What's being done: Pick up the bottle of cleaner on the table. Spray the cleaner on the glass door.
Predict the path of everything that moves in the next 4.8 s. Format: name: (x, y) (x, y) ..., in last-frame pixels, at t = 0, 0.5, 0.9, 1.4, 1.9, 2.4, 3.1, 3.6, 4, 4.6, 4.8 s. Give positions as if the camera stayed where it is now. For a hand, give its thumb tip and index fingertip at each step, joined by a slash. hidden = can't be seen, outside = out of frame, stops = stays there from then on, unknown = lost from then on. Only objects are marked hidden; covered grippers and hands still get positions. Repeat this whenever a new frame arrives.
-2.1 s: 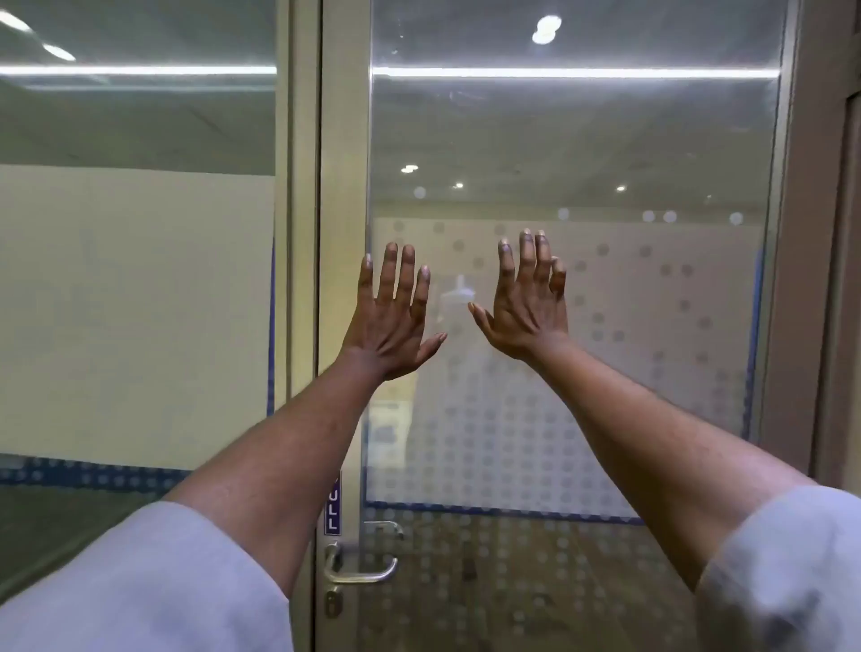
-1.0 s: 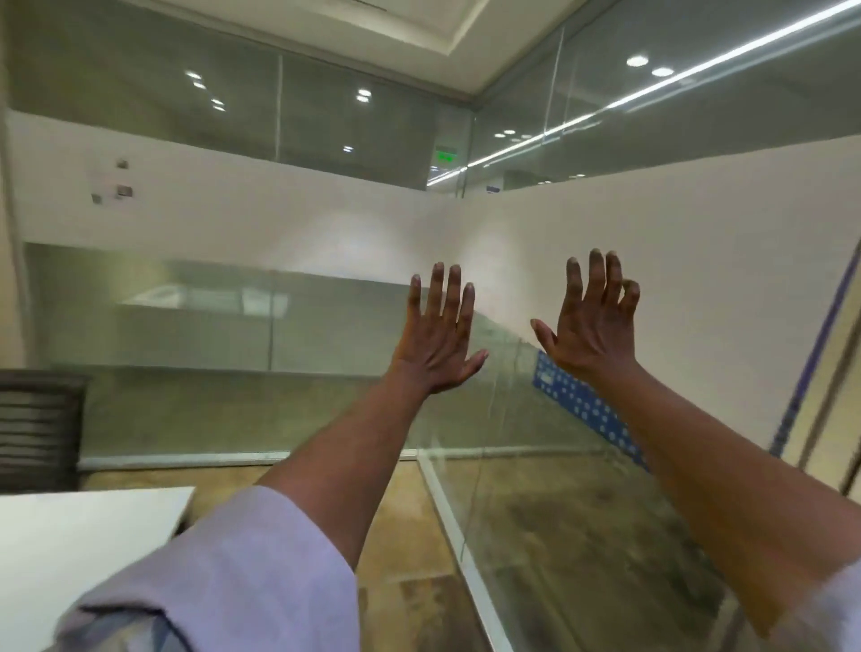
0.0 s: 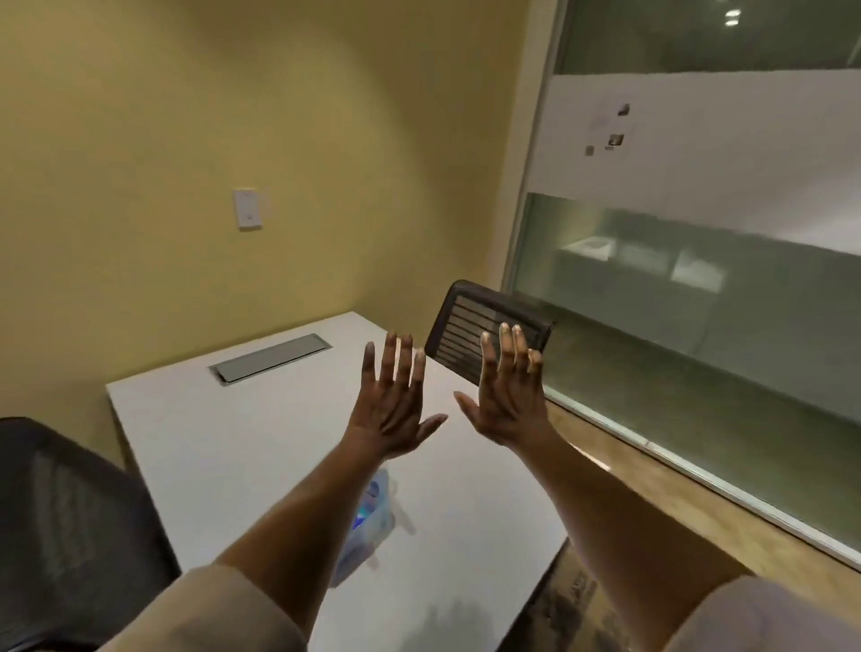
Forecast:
clear spray bottle with blue nozzle: (375, 484) (375, 484) (375, 484) (369, 461) (391, 432) (545, 414) outside hidden hidden hidden hidden
left hand: (445, 407)/(414, 349) (360, 501)/(324, 471) (363, 522)/(329, 504) (352, 539)/(328, 523) (381, 495)/(354, 478) (534, 467)/(518, 410) outside unknown
right hand: (456, 396)/(488, 339) (366, 455)/(393, 414) (358, 453)/(383, 417) (358, 443)/(361, 417) (381, 410)/(386, 392) (536, 386)/(546, 370) outside unknown

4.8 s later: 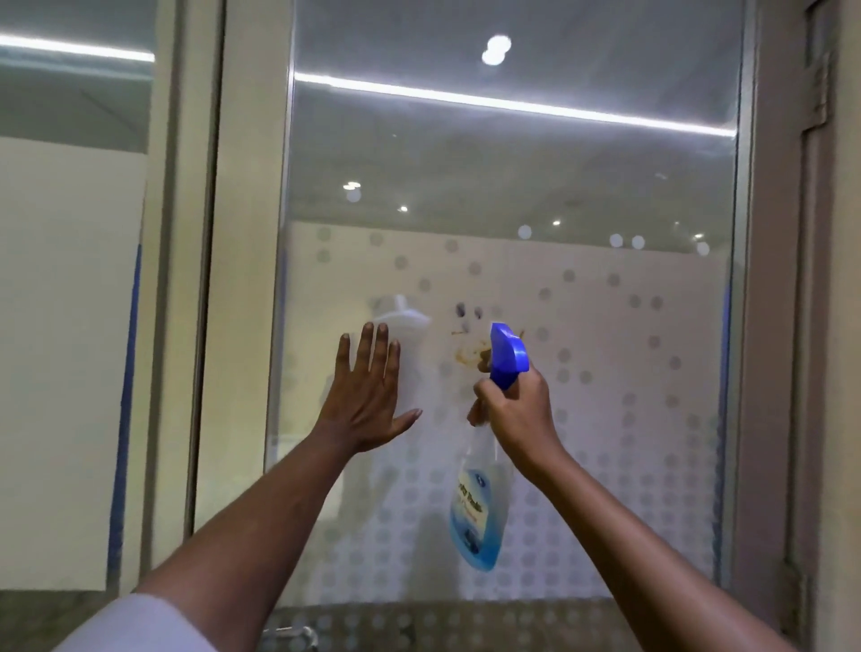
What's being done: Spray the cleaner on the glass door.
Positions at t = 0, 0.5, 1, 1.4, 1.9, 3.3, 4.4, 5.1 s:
clear spray bottle with blue nozzle: (486, 460) (474, 446) (476, 432) (483, 422) (517, 440) (505, 433) (483, 437) (513, 496)
right hand: (484, 387)/(484, 371) (462, 368)/(464, 355) (463, 355)/(460, 350) (474, 341)/(473, 342) (513, 359)/(514, 362) (501, 357)/(501, 359) (481, 358)/(481, 358) (506, 414)/(507, 412)

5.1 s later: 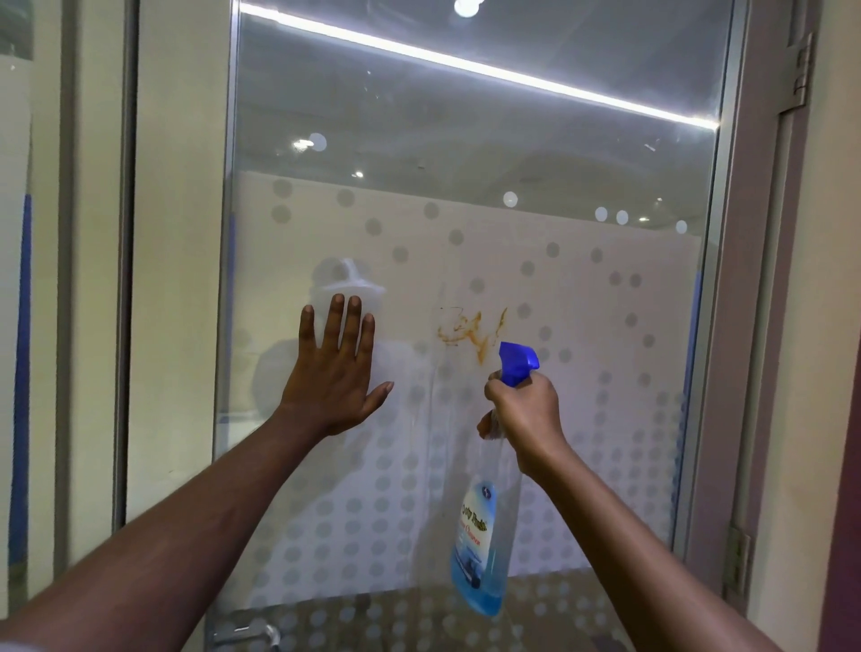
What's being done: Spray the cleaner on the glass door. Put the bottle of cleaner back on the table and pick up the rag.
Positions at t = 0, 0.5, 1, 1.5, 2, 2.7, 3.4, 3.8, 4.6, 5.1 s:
clear spray bottle with blue nozzle: (495, 481) (460, 486) (428, 480) (309, 503) outside hidden hidden hidden hidden hidden
left hand: (388, 373)/(362, 310) (389, 374)/(363, 310) (371, 391)/(345, 323) (238, 440)/(196, 360) outside unknown
right hand: (491, 396)/(493, 394) (449, 397)/(448, 386) (419, 389)/(420, 373) (294, 396)/(296, 399) outside unknown

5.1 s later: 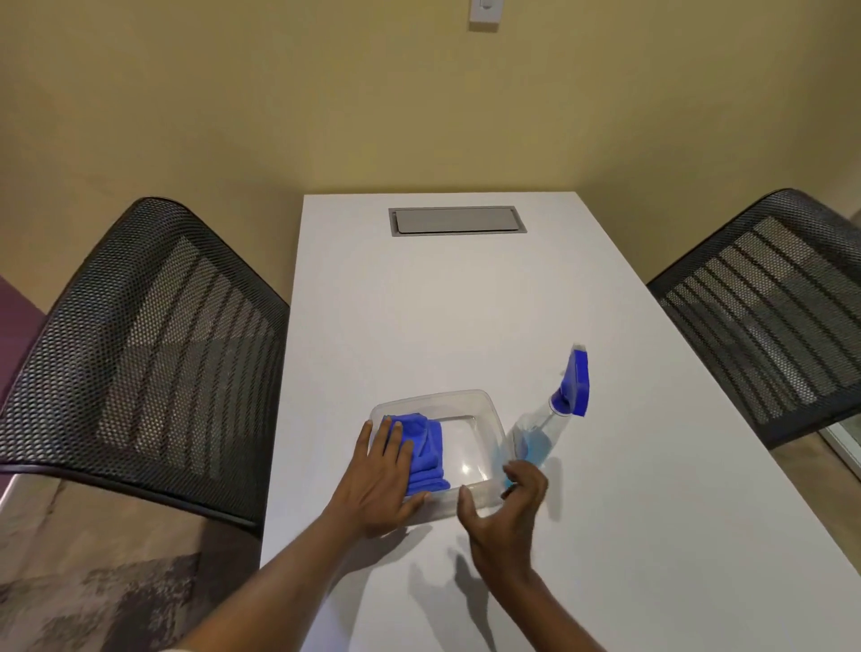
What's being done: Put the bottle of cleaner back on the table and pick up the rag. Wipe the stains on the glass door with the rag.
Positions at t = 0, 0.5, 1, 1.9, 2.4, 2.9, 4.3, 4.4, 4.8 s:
blue rag: (420, 452) (420, 452) (412, 444) (734, 607) hidden hidden hidden hidden hidden
left hand: (429, 493)/(395, 459) (420, 480)/(397, 433) (425, 483)/(399, 428) (710, 549)/(739, 399) unknown
right hand: (462, 488)/(503, 462) (402, 432)/(429, 415) (399, 449)/(412, 439) (774, 499)/(736, 457) unknown

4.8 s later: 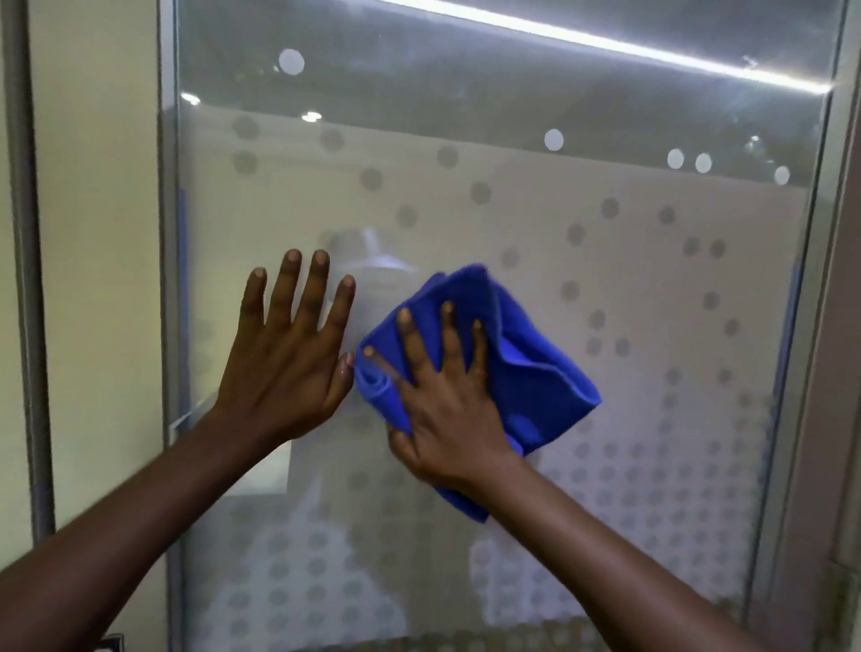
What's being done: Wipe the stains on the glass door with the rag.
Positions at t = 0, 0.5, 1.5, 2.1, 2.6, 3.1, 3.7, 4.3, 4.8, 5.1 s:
blue rag: (478, 379) (591, 337) (579, 349) (535, 510) (502, 324) (594, 413) (495, 384) (549, 308) (565, 403) (586, 344)
right hand: (388, 410)/(375, 334) (515, 316)/(584, 253) (500, 327)/(568, 267) (455, 535)/(448, 450) (416, 326)/(440, 250) (517, 414)/(559, 334) (411, 401)/(417, 320) (466, 297)/(508, 225) (484, 413)/(494, 330) (511, 323)/(556, 260)

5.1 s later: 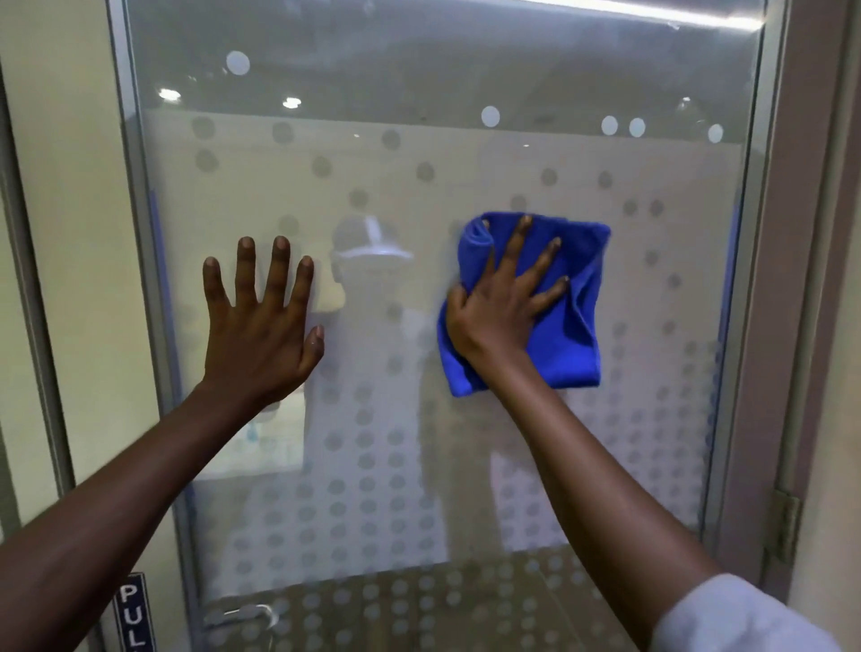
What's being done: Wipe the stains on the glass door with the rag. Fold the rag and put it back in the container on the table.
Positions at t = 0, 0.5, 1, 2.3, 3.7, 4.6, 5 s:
blue rag: (527, 304) (443, 410) (385, 517) hidden hidden hidden hidden
left hand: (318, 319)/(302, 251) (321, 326)/(300, 273) (276, 491)/(261, 443) unknown
right hand: (460, 290)/(498, 229) (380, 413)/(371, 351) (409, 422)/(431, 443) unknown

